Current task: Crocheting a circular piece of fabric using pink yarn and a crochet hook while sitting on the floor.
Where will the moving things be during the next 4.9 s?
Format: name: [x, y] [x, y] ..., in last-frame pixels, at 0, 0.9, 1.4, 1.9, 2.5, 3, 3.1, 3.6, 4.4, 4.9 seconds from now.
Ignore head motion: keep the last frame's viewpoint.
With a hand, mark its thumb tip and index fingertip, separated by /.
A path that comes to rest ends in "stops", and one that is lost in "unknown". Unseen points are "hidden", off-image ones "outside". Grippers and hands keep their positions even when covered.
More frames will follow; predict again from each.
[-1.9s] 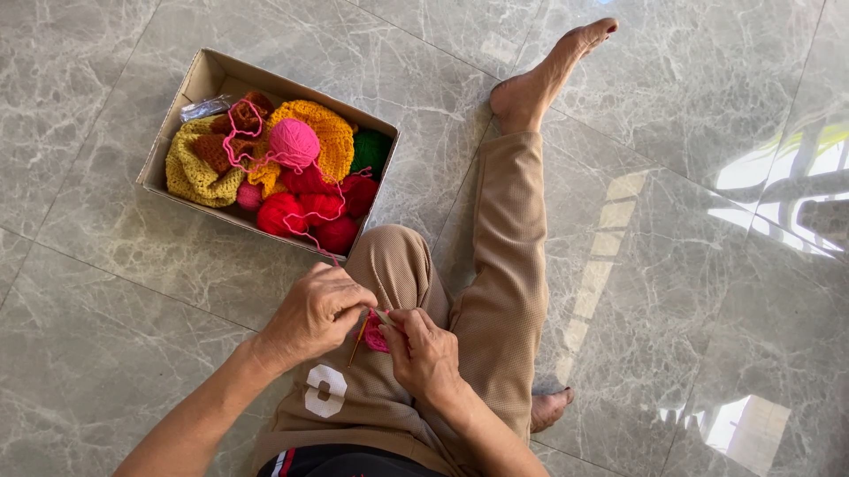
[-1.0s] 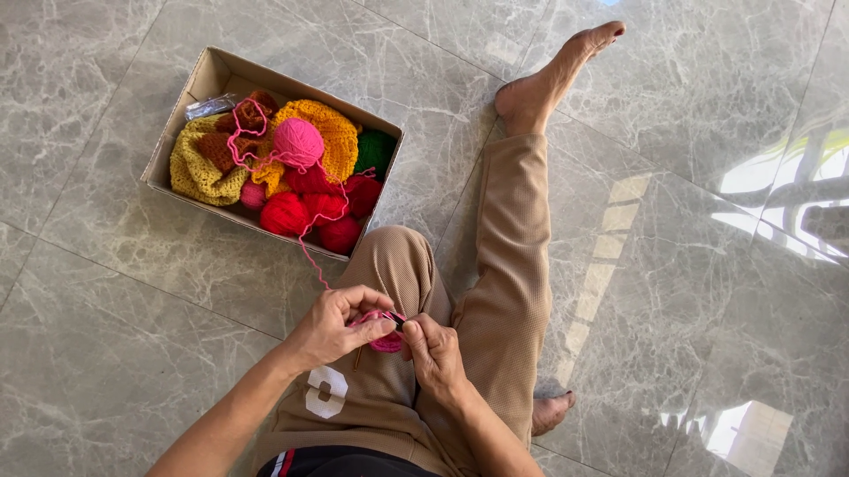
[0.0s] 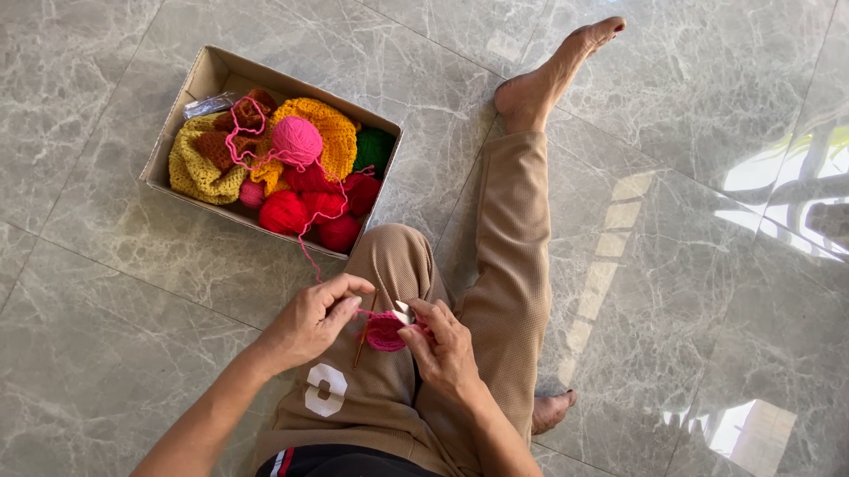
pink crocheted circle: [385, 331] [366, 332] [389, 327] [392, 328] [393, 316] [393, 316] [393, 316] [403, 310] [478, 335] [517, 346]
gold crochet hook: [362, 338] [362, 338] [362, 338] [362, 338] [362, 338] [362, 338] [362, 338] [392, 350] [587, 398] [655, 375]
pink thread snips: [407, 315] [378, 324] [409, 327] [415, 317] [445, 219] [443, 246] stops
left hand: [357, 304]/[371, 294] [363, 306]/[367, 301] [389, 328]/[400, 312] [391, 318]/[404, 306] [279, 210]/[278, 205] [352, 301]/[348, 270] [368, 311]/[366, 267] [355, 310]/[370, 276] [456, 340]/[454, 317] [490, 332]/[504, 306]
right hand: [400, 329]/[404, 303] [375, 330]/[380, 313] [399, 323]/[409, 308] [404, 316]/[409, 311] [443, 229]/[448, 222] [415, 317]/[414, 310] [392, 354]/[368, 340] [388, 347]/[380, 330] [486, 387]/[475, 353] [536, 349]/[521, 336]

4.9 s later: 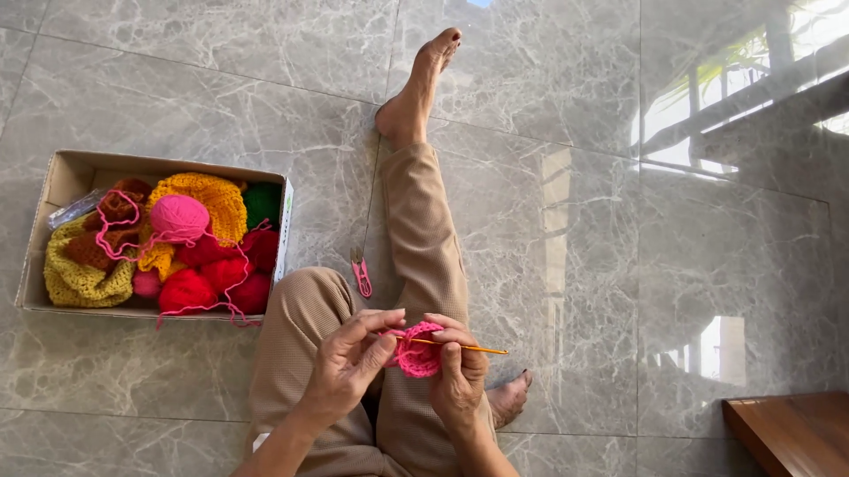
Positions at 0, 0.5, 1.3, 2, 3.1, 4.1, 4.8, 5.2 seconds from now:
pink crocheted circle: [419, 350] [424, 346] [406, 351] [410, 354] [417, 367] [405, 384] [361, 400] [386, 377]
gold crochet hook: [454, 346] [452, 353] [443, 333] [442, 334] [458, 361] [470, 354] [468, 366] [448, 347]
left hand: [394, 345]/[403, 316] [378, 330]/[388, 327] [381, 317]/[397, 314] [416, 347]/[411, 323] [400, 341]/[401, 331] [406, 348]/[407, 344] [398, 362]/[398, 366] [408, 378]/[404, 357]
right hand: [448, 345]/[433, 338] [448, 355]/[433, 345] [449, 334]/[435, 329] [453, 336]/[437, 330] [451, 365]/[442, 353] [474, 360]/[459, 349] [469, 370]/[454, 365] [455, 344]/[445, 347]

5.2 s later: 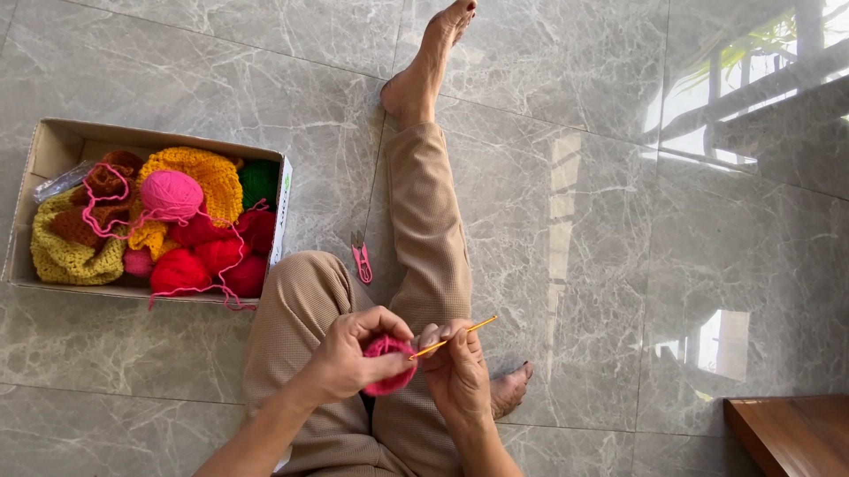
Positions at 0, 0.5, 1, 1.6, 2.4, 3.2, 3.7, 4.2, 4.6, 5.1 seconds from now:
pink crocheted circle: [389, 366] [384, 351] [377, 368] [372, 375] [367, 334] [367, 350] [379, 342] [389, 308] [386, 312] [383, 326]
gold crochet hook: [454, 338] [441, 307] [410, 342] [418, 331] [408, 323] [389, 335] [422, 320] [418, 365] [430, 342] [443, 315]
left hand: [410, 366]/[407, 344] [401, 343]/[396, 316] [400, 355]/[397, 348] [387, 342]/[405, 350] [370, 331]/[363, 292] [378, 345]/[366, 301] [368, 340]/[373, 329] [378, 358]/[375, 334] [377, 345]/[381, 316] [385, 364]/[382, 339]
right hand: [460, 334]/[449, 336] [420, 329]/[410, 302] [408, 336]/[410, 335] [413, 324]/[418, 322] [381, 322]/[383, 318] [376, 336]/[373, 319] [389, 326]/[389, 313] [395, 326]/[404, 322] [398, 353]/[388, 337] [439, 325]/[410, 339]

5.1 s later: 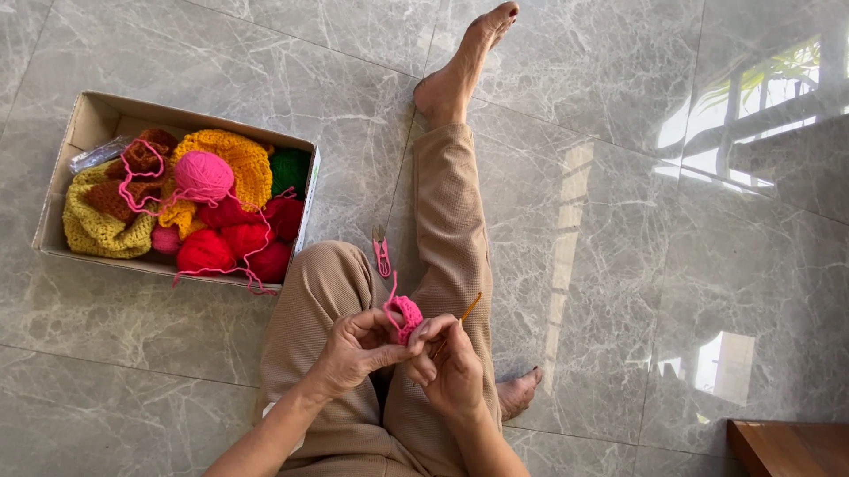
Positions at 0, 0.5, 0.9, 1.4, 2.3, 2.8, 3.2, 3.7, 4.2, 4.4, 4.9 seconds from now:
pink crocheted circle: [405, 319] [411, 337] [408, 335] [409, 335] [416, 346] [404, 340] [396, 346] [381, 342] [388, 337] [392, 342] [405, 348]
gold crochet hook: [466, 313] [472, 345] [472, 361] [478, 370] [452, 381] [443, 391] [464, 398] [486, 365] [439, 364] [425, 364] [469, 325]
left hand: [405, 356]/[404, 331] [399, 344]/[410, 332] [398, 350]/[406, 325] [401, 349]/[401, 324] [407, 354]/[412, 325] [396, 348]/[403, 330] [392, 352]/[404, 333] [397, 358]/[404, 330] [408, 354]/[408, 313] [404, 357]/[415, 315] [417, 365]/[428, 326]
right hand: [460, 323]/[432, 334] [464, 344]/[453, 336] [455, 354]/[447, 344] [455, 361]/[445, 352] [431, 373]/[429, 364] [420, 376]/[421, 367] [445, 386]/[443, 382] [488, 364]/[468, 359] [405, 361]/[417, 330] [411, 349]/[413, 340] [441, 336]/[436, 334]

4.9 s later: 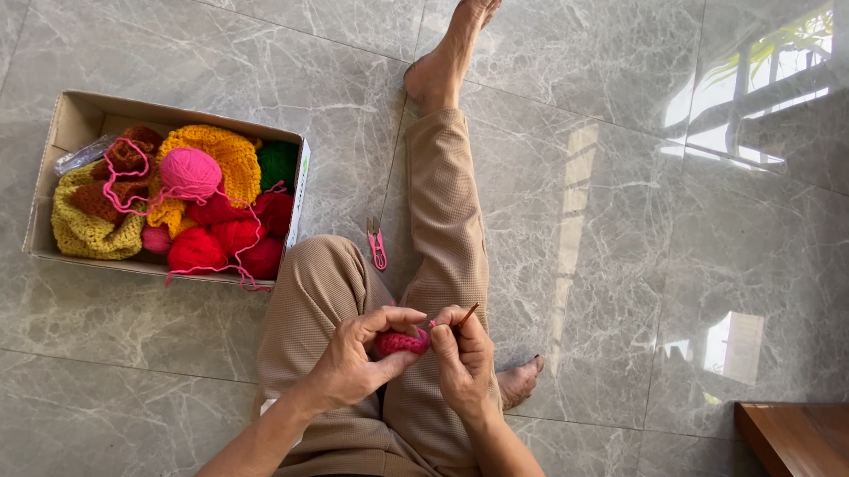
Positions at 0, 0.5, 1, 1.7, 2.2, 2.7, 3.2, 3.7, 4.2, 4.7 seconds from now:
pink crocheted circle: [401, 343] [409, 318] [415, 320] [416, 326] [417, 324] [416, 321] [416, 335] [402, 317] [398, 332] [377, 318]
gold crochet hook: [466, 318] [474, 324] [466, 320] [504, 358] [481, 370] [466, 379] [468, 365] [464, 370] [477, 350] [497, 340]
left hand: [413, 360]/[424, 320] [419, 346]/[417, 337] [418, 351]/[419, 337] [403, 340]/[409, 328] [405, 347]/[410, 339] [406, 348]/[408, 335] [393, 334]/[399, 326] [399, 342]/[400, 333] [405, 369]/[404, 349] [389, 336]/[385, 329]
right hand: [437, 329]/[432, 328] [450, 331]/[444, 329] [435, 330]/[431, 330] [499, 360]/[471, 348] [461, 361]/[448, 353] [439, 365]/[434, 351] [453, 365]/[438, 352] [444, 363]/[438, 352] [465, 348]/[447, 346] [508, 333]/[491, 340]

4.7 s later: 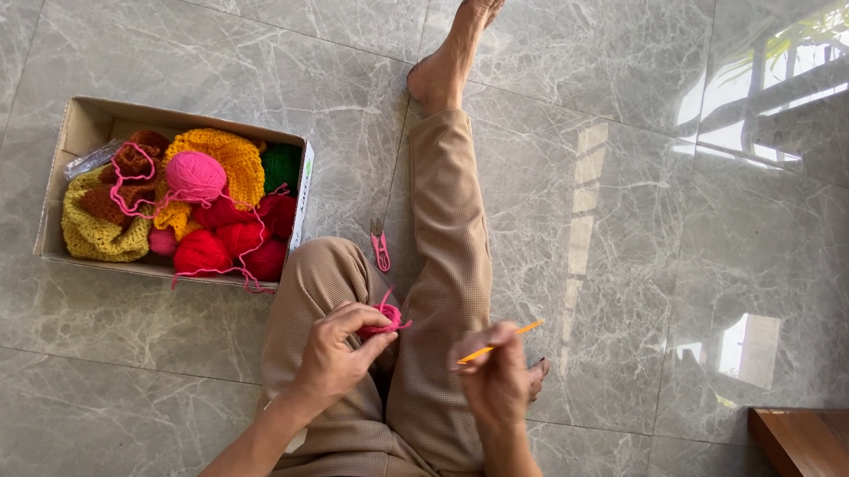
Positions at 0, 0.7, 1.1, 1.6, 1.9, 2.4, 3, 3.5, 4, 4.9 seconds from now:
pink crocheted circle: [381, 321] [414, 333] [411, 325] [412, 341] [417, 327] [417, 324] [418, 322] [422, 335] [404, 317] [414, 326]
gold crochet hook: [500, 343] [483, 370] [432, 359] [427, 338] [435, 350] [497, 365] [476, 378] [474, 358] [467, 374] [465, 377]
left hand: [393, 338]/[389, 331] [405, 350]/[407, 329] [419, 360]/[419, 342] [420, 366]/[416, 352] [418, 358]/[415, 343] [407, 350]/[403, 340] [410, 358]/[408, 345] [401, 346]/[410, 345] [403, 350]/[400, 342] [400, 343]/[403, 334]
right hand: [511, 336]/[494, 343] [469, 366]/[451, 356] [415, 350]/[417, 338] [423, 336]/[426, 333] [418, 335]/[427, 334] [488, 363]/[462, 358] [451, 369]/[441, 355] [470, 358]/[450, 351] [442, 368]/[433, 357] [445, 368]/[436, 354]

